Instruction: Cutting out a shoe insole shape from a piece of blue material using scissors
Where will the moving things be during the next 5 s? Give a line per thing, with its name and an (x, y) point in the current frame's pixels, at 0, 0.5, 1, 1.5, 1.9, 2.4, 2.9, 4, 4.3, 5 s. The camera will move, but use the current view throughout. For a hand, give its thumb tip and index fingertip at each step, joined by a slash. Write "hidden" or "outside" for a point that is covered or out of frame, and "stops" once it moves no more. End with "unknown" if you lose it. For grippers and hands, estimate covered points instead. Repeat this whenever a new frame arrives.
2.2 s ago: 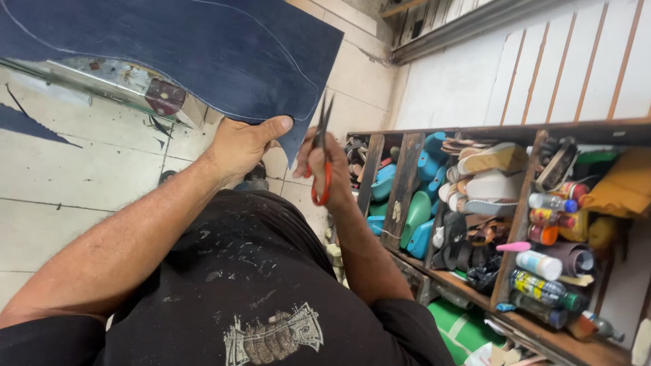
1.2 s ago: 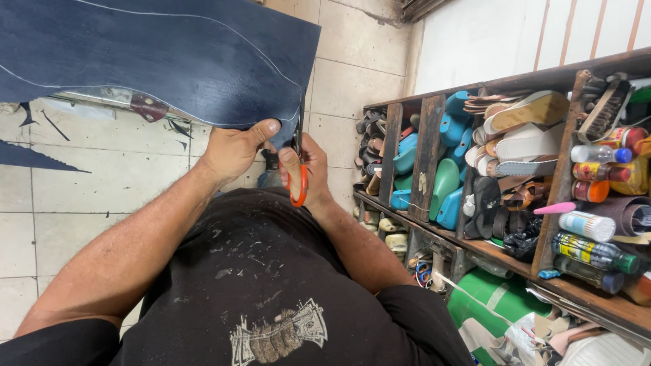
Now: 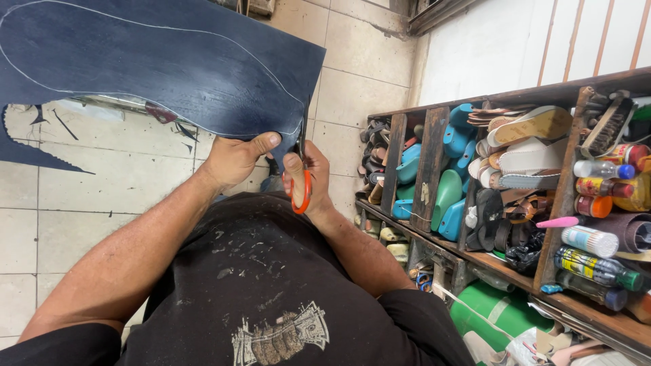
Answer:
orange-handled scissors: (302, 159) (305, 157) (306, 158) (308, 164) (310, 170) (306, 176) (302, 179) (294, 178) (291, 176) (287, 173)
blue sheet with insole outline: (153, 67) (154, 69) (156, 73) (160, 76) (167, 89) (184, 96) (185, 101) (189, 99) (185, 102) (174, 94)
left hand: (280, 132)/(278, 143) (273, 139)/(270, 149) (276, 142)/(273, 153) (270, 143)/(268, 147) (260, 152)/(259, 145) (254, 154)/(246, 145) (249, 154)/(241, 144) (250, 160)/(247, 149) (248, 161)/(245, 150) (250, 159)/(248, 156)
right hand: (287, 151)/(287, 160) (292, 150)/(290, 162) (295, 154)/(288, 157) (294, 166)/(291, 164) (293, 180)/(294, 173) (296, 183)/(292, 179) (286, 190)/(288, 186) (272, 187)/(276, 184) (267, 187)/(272, 182) (261, 181)/(265, 177)

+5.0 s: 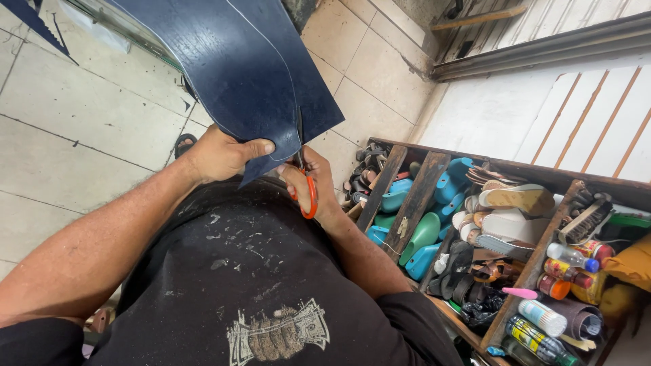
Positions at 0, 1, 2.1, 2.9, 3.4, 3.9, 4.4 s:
orange-handled scissors: (304, 168) (307, 169) (305, 159) (305, 153) stops
blue sheet with insole outline: (219, 49) (215, 48) (216, 51) (221, 58) (219, 60) (218, 62) (217, 69)
left hand: (270, 141)/(268, 137) (266, 115)/(256, 101) (258, 123)/(258, 114) (258, 135)/(256, 126) (256, 139)/(258, 130) (253, 145)/(256, 136) (248, 161)/(252, 148)
right hand: (276, 167)/(280, 164) (280, 167)/(284, 165) (278, 149)/(286, 149) (285, 149)/(287, 150) (293, 154)/(289, 157) (292, 157)/(290, 158) (280, 153)/(282, 151)

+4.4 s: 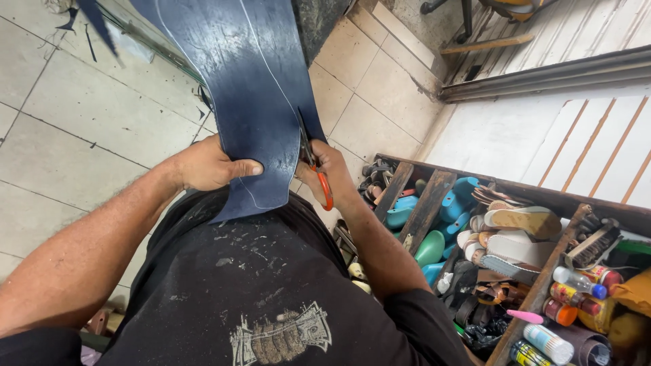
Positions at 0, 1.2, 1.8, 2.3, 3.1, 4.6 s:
orange-handled scissors: (312, 163) (310, 161) (305, 158) (303, 153) (302, 159) (303, 138)
blue sheet with insole outline: (239, 81) (240, 93) (243, 97) (247, 106) (241, 117) (250, 119)
left hand: (261, 168)/(266, 157) (257, 132)/(255, 121) (254, 141)/(255, 132) (255, 149)/(255, 142) (231, 136)/(248, 104) (259, 104)/(258, 100)
right hand: (292, 163)/(294, 160) (288, 160)/(293, 160) (281, 160)/(286, 159) (284, 149)/(286, 149) (285, 160)/(288, 163) (265, 134)/(273, 123)

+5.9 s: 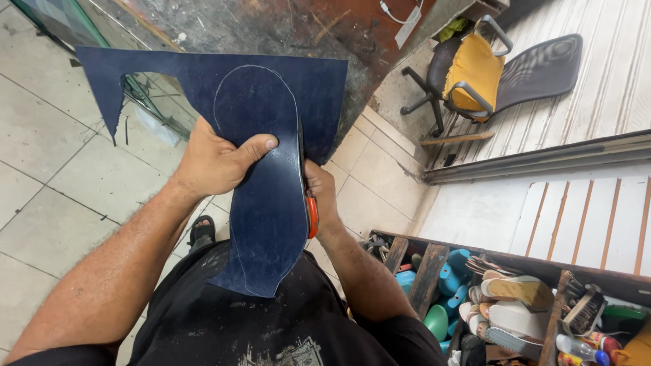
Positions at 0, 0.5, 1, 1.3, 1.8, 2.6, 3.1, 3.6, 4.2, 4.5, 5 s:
orange-handled scissors: (307, 189) (287, 157) (274, 138) (285, 117) (298, 95) (293, 93) (297, 89) (299, 87) (301, 88) (308, 94) (312, 98)
blue sheet with insole outline: (267, 178) (240, 164) (224, 132) (234, 130) (241, 116) (223, 126) (220, 126) (210, 134) (200, 146) (195, 150) (188, 155)
left hand: (274, 123)/(269, 114) (255, 114)/(248, 103) (234, 99)/(228, 89) (245, 95)/(239, 82) (251, 84)/(245, 68) (241, 99)/(244, 80) (238, 104)/(248, 84) (232, 113)/(243, 96) (233, 125)/(243, 115) (231, 128)/(241, 118) (232, 140)/(242, 130)
right hand: (277, 182)/(284, 178) (259, 147)/(266, 146) (248, 121)/(254, 127) (256, 106)/(260, 103) (261, 98)/(265, 92) (266, 98)/(269, 92) (269, 100)/(275, 98) (273, 102)/(278, 100) (273, 107)/(277, 97) (282, 110)/(285, 100) (285, 116)/(286, 105)

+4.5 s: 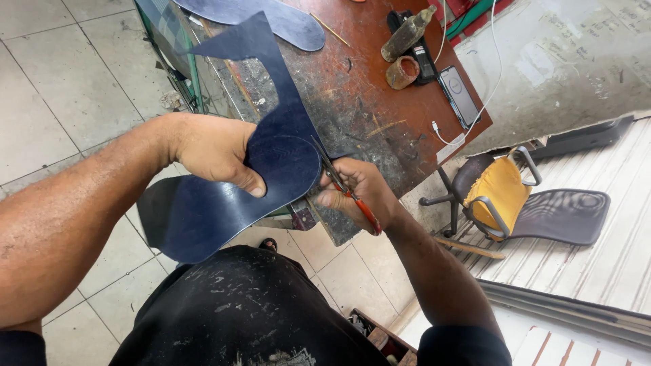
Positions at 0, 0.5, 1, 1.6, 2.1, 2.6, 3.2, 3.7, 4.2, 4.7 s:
orange-handled scissors: (344, 187) (346, 192) (349, 198) (357, 210) (356, 214) (357, 225) (355, 228) (354, 233) (356, 235) (350, 238)
blue sheet with insole outline: (226, 201) (218, 204) (218, 200) (271, 133) (311, 109) (309, 127) (313, 137) (303, 138) (300, 144) (302, 151)
left hand: (265, 194)/(277, 186) (261, 204)/(274, 197) (258, 207)/(269, 199) (292, 148)/(311, 121) (313, 156)/(296, 145) (340, 173)/(338, 161) (333, 169)/(336, 162) (326, 176)/(331, 170) (320, 188)/(327, 181) (310, 201)/(320, 188)
right hand: (316, 194)/(321, 184) (316, 199)/(321, 189) (323, 207)/(327, 198) (332, 207)/(341, 212) (339, 202)/(338, 209) (348, 213)/(340, 215) (342, 220)/(337, 219) (335, 226)/(334, 223) (334, 230)/(333, 227) (336, 228)/(330, 230)

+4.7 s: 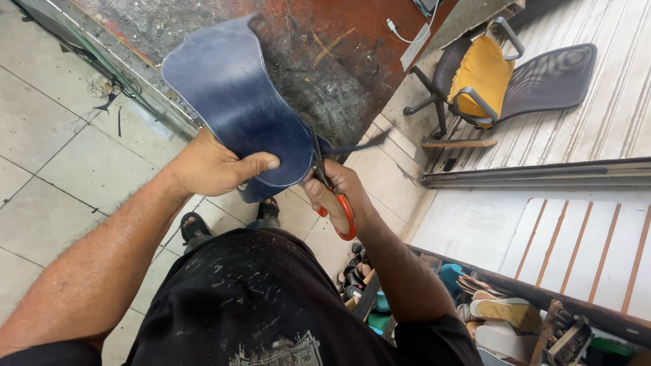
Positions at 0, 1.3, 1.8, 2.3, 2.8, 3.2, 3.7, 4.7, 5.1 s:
orange-handled scissors: (325, 184) (318, 210) (310, 226) (305, 230) (302, 223) (316, 186) (298, 179) (323, 51) (336, 21)
blue sheet with insole outline: (239, 107) (237, 130) (234, 150) (241, 153) (255, 153) (227, 110) (221, 91) (151, 142) (39, 165)
jagged blue offcut: hidden (324, 165) (315, 177) (312, 170) (311, 150) (283, 124) (281, 123) (275, 90) (298, 96)
left hand: (270, 160)/(276, 142) (268, 200)/(277, 183) (262, 219)/(271, 204) (263, 190)/(259, 176) (264, 198)/(260, 185) (262, 141)/(253, 134) (256, 139)/(247, 136) (177, 176)/(161, 157) (78, 211)/(68, 182)
right hand: (306, 180)/(302, 183) (290, 216)/(297, 213) (281, 224)/(286, 224) (273, 231)/(278, 222) (266, 230)/(272, 212) (296, 190)/(296, 168) (290, 177)/(291, 160) (301, 104)/(303, 74) (320, 52)/(331, 33)

